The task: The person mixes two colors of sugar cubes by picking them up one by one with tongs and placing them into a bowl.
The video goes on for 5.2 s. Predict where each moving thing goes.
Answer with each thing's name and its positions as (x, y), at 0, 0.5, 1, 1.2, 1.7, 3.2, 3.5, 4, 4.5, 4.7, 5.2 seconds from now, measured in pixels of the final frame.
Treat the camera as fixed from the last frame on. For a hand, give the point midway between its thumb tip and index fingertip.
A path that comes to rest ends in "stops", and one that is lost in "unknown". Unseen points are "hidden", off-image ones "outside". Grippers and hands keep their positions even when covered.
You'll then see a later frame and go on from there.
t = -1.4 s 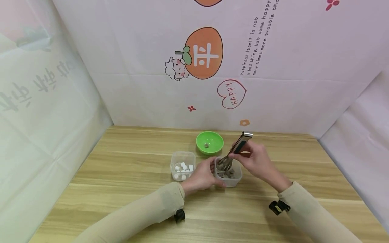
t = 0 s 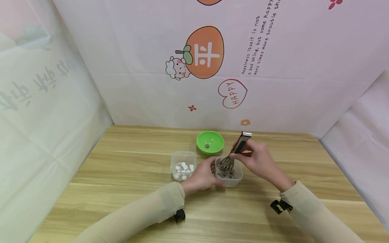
metal tongs with dark grips: (235, 151) (235, 150) (235, 150) (234, 150) (234, 151) (237, 124) (234, 124) (234, 124) (250, 128) (252, 136) (242, 150)
right hand: (236, 153) (236, 152) (235, 153) (234, 154) (235, 153) (238, 121) (235, 121) (237, 122) (249, 126) (251, 134) (243, 148)

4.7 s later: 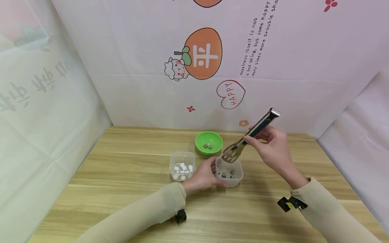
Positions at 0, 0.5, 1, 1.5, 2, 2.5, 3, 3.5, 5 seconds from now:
metal tongs with dark grips: (250, 136) (241, 150) (237, 152) (235, 148) (234, 150) (239, 146) (248, 139) (248, 127) (235, 123)
brown sugar cube: (224, 175) (224, 175) hidden hidden hidden (226, 169) (228, 164) (224, 151) (204, 148)
right hand: (250, 134) (242, 148) (237, 151) (236, 149) (235, 151) (241, 146) (248, 138) (249, 125) (238, 120)

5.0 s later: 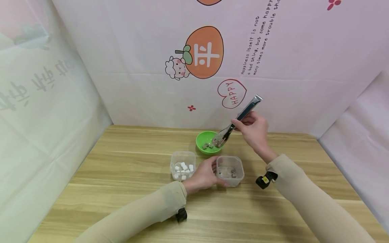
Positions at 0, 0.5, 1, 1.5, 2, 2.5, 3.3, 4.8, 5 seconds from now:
metal tongs with dark grips: (236, 122) (252, 129) (247, 142) (238, 148) (232, 149) (231, 150) (247, 143) (236, 121) (233, 123)
brown sugar cube: (220, 173) (220, 173) (220, 173) (221, 173) (222, 173) (223, 172) (227, 167) (216, 144) (215, 145)
right hand: (239, 119) (252, 127) (248, 140) (239, 145) (233, 150) (232, 150) (248, 141) (239, 117) (236, 118)

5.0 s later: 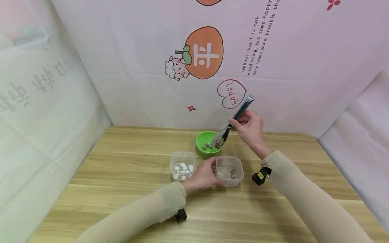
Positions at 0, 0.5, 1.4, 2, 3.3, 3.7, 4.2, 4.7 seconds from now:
metal tongs with dark grips: (233, 123) (230, 124) (249, 135) (240, 151) (248, 144) (252, 140) (253, 130) (243, 121)
brown sugar cube: (215, 145) (207, 149) stops
brown sugar cube: (233, 176) (233, 176) (233, 176) hidden (232, 168) (232, 166) (228, 155) (220, 145)
right hand: (235, 118) (232, 120) (249, 134) (241, 151) (249, 143) (254, 139) (256, 128) (245, 118)

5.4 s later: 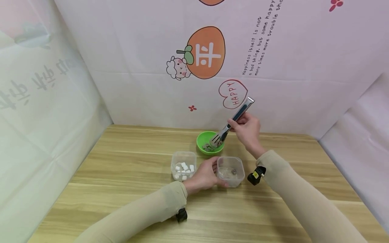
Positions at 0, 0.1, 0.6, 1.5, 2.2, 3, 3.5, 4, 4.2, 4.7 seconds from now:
metal tongs with dark grips: (232, 124) (232, 123) (241, 124) (245, 144) (241, 152) (237, 154) (241, 150) (250, 141) (254, 137) (252, 125)
brown sugar cube: (234, 172) (234, 172) (234, 172) (234, 172) hidden hidden (231, 171) (231, 167) (231, 162) (227, 150)
right hand: (235, 119) (235, 119) (243, 121) (246, 141) (241, 152) (238, 154) (242, 149) (252, 140) (256, 134) (254, 122)

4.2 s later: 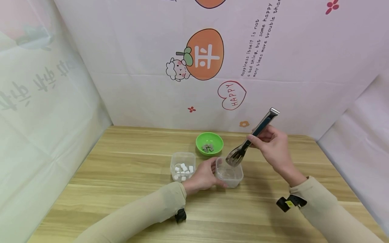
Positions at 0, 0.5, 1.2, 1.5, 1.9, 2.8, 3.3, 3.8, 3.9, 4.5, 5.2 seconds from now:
metal tongs with dark grips: (252, 137) (250, 126) (233, 123) (229, 124) (232, 123) (240, 149) (235, 152) (236, 149) (237, 149) (237, 151) (247, 133)
brown sugar cube: (230, 163) (225, 150) (214, 145) (212, 146) (210, 148) hidden hidden hidden hidden hidden hidden
right hand: (254, 135) (252, 123) (235, 117) (232, 119) (234, 118) (241, 148) (236, 153) (238, 147) (238, 148) (238, 150) (248, 131)

